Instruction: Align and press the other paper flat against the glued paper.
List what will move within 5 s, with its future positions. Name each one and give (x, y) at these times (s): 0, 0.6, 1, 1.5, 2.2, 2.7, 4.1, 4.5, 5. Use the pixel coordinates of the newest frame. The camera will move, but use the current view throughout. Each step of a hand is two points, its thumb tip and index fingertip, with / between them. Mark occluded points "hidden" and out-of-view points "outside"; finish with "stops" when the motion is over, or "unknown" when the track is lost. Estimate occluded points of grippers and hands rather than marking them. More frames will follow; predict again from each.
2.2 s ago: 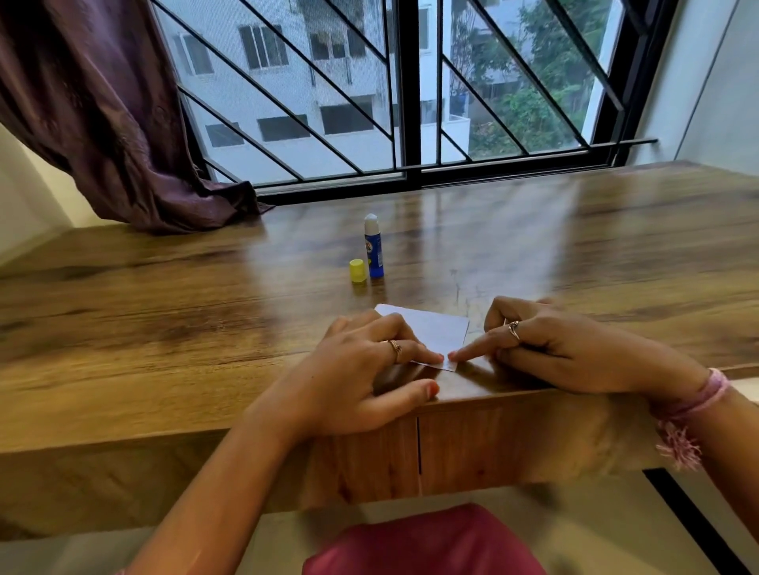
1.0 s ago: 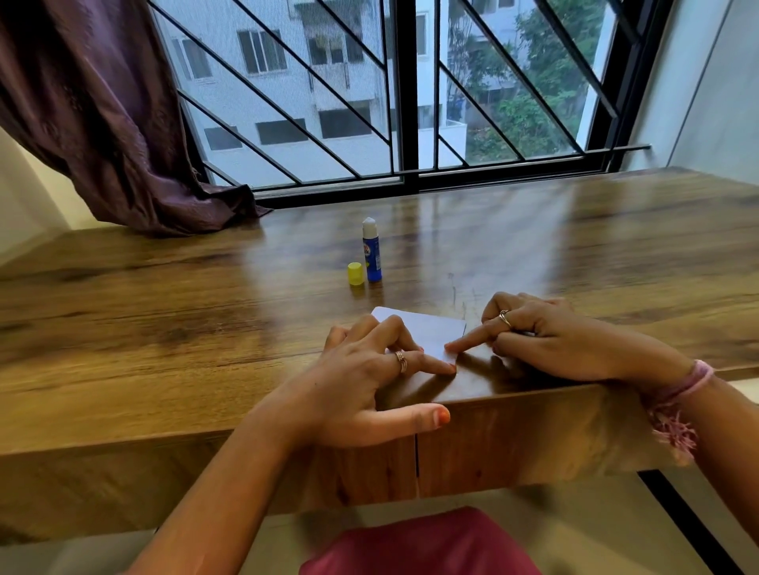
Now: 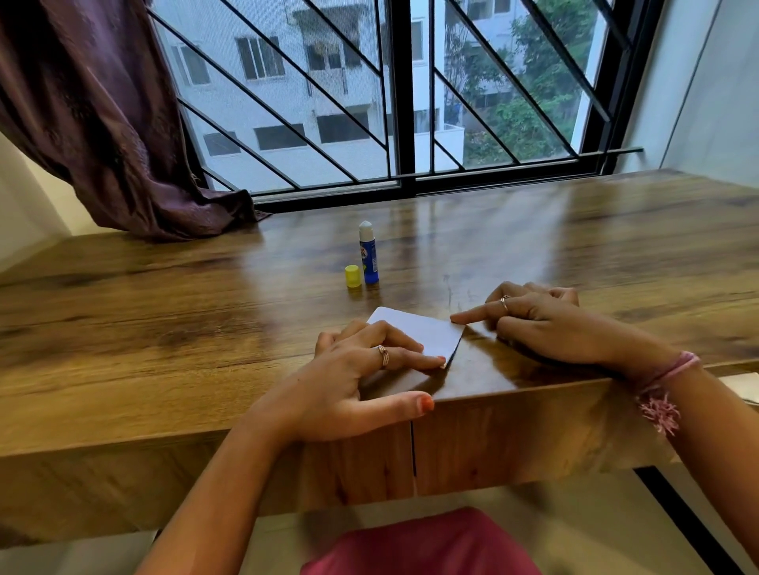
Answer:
white glued paper sheets: (414, 336) (413, 338) (420, 333) (429, 336) (427, 338) (425, 339) (410, 331) stops
left hand: (431, 397)/(448, 355) (413, 360)/(415, 340) (408, 344)/(404, 326) (406, 341)/(419, 320) (452, 406)/(446, 370) (452, 401)/(446, 370) (385, 329)/(377, 307) stops
right hand: (488, 314)/(449, 318) (483, 328)/(448, 330) (479, 358)/(437, 353) (480, 356)/(440, 358) (473, 365)/(433, 363) (483, 310)/(453, 316) (417, 318)/(394, 294) (443, 316)/(426, 292) (433, 346)/(407, 323)

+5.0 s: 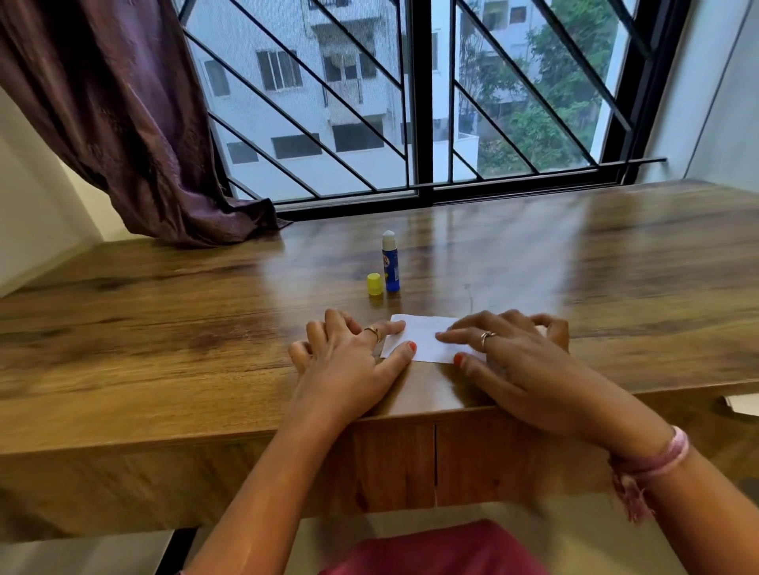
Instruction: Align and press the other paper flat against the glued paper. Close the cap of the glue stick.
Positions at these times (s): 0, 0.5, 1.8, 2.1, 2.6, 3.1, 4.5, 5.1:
white glued paper sheets: (432, 339) (443, 329) (459, 295) stops
blue glue stick: (390, 263) (390, 263) (390, 263) (391, 262) (390, 253) (411, 276) (426, 283) (432, 292)
left hand: (409, 339)/(397, 314) (384, 314)/(395, 307) (392, 263)/(367, 240) (400, 265)/(377, 245) (402, 262)/(387, 250) (425, 285)/(414, 276) (420, 293)/(426, 280) (424, 300)/(428, 287)
right hand: (457, 354)/(430, 331) (469, 342)/(439, 323) (469, 319)/(469, 266) (470, 319)/(470, 265) (470, 320)/(466, 269) (459, 328)/(453, 285) (415, 322)/(411, 317) (412, 327)/(421, 326)

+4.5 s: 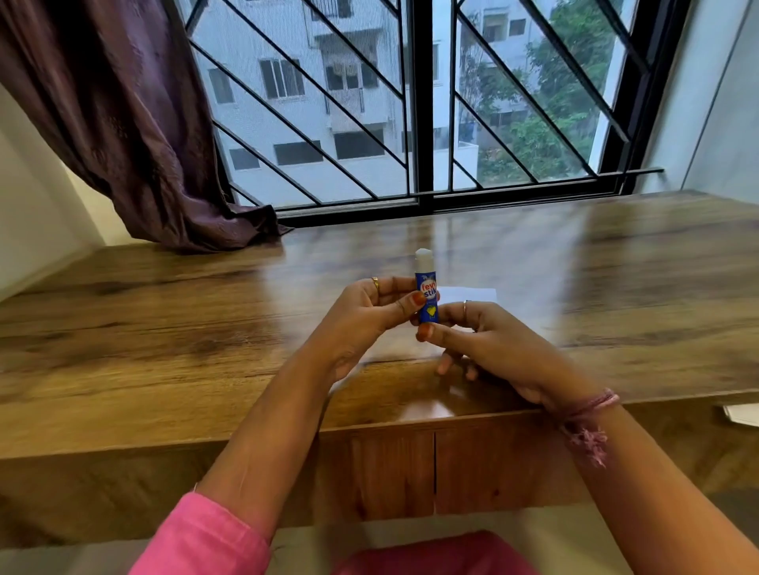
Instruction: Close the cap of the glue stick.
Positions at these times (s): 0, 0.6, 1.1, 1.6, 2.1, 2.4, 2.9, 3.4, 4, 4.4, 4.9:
right hand: (416, 329)/(412, 324) (412, 334)/(422, 333) (412, 337)/(426, 329) (408, 341)/(428, 330) (409, 341)/(429, 331) (415, 338)/(418, 332) (415, 338)/(420, 331) (411, 338)/(427, 330) (411, 336)/(431, 331) (414, 340)/(422, 325) (407, 340)/(428, 327)

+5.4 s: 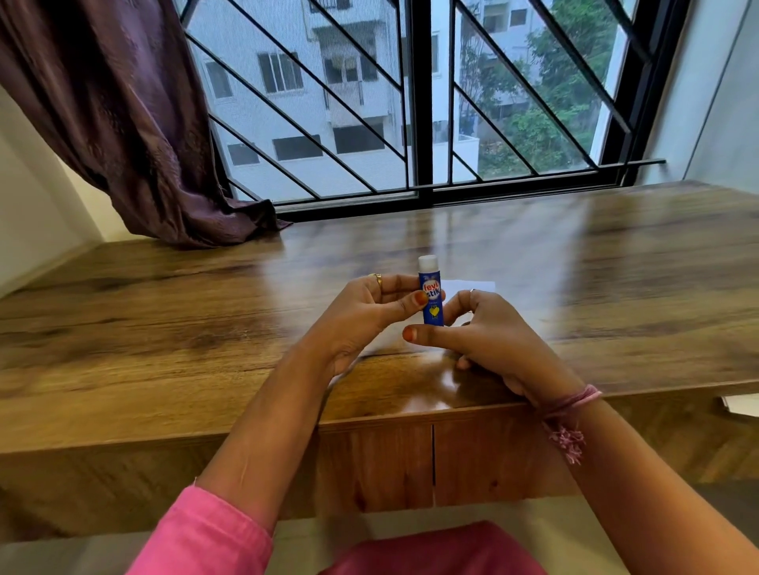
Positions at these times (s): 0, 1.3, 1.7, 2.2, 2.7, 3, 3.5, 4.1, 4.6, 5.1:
blue glue stick: (432, 295) (425, 300) (424, 298) (414, 303) (413, 305) (414, 321) (412, 325) (419, 320) (373, 284) (375, 269)
yellow glue stick cap: hidden (374, 283) (370, 269) (395, 267) (400, 267) (409, 281) (414, 285) (423, 283) (370, 258) (371, 245)
left hand: (425, 301)/(431, 288) (380, 290)/(381, 259) (366, 267)/(367, 254) (382, 268)/(389, 257) (405, 292)/(403, 255) (410, 304)/(414, 263) (409, 308)/(410, 276) (418, 344)/(427, 318) (386, 299)/(371, 277) (384, 293)/(371, 271)
right hand: (404, 330)/(434, 322) (415, 329)/(422, 318) (415, 328)/(424, 315) (413, 327)/(417, 314) (401, 347)/(422, 293) (400, 367)/(422, 243) (410, 368)/(407, 263) (413, 366)/(422, 260) (448, 325)/(471, 300) (447, 319)/(460, 302)

